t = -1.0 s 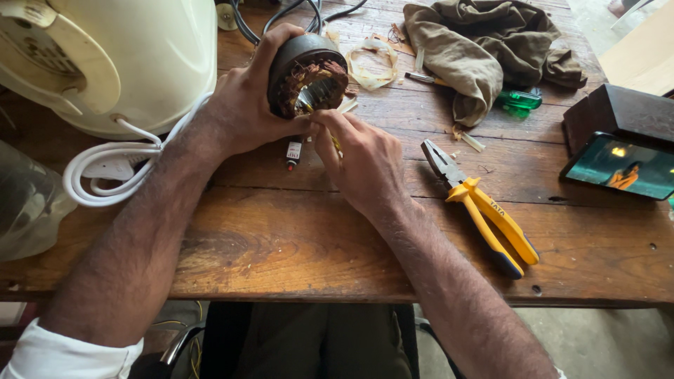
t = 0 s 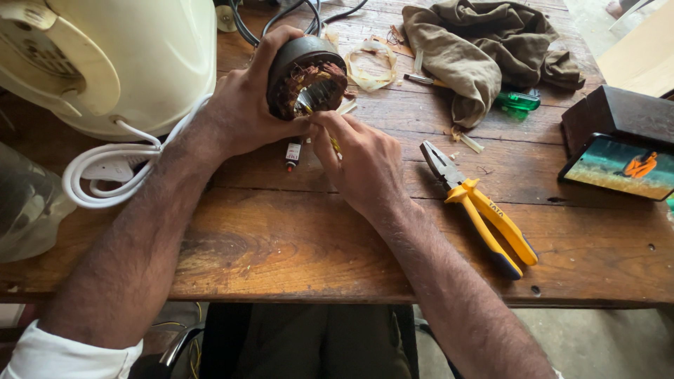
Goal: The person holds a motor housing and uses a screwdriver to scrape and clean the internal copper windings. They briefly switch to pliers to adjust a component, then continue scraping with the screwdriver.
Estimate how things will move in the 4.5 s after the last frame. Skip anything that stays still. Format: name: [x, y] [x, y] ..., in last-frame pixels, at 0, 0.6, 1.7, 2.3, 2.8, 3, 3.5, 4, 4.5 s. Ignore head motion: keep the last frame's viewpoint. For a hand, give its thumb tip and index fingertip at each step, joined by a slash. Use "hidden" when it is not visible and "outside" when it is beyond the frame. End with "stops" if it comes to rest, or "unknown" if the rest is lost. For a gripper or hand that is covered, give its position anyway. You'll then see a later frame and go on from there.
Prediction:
right hand: [316, 131]/[315, 119] [317, 130]/[315, 117] [313, 129]/[316, 112] [315, 131]/[317, 110] [310, 122]/[315, 111] [310, 122]/[316, 114] [318, 115]/[320, 104] [311, 124]/[314, 113] [312, 125]/[317, 114]

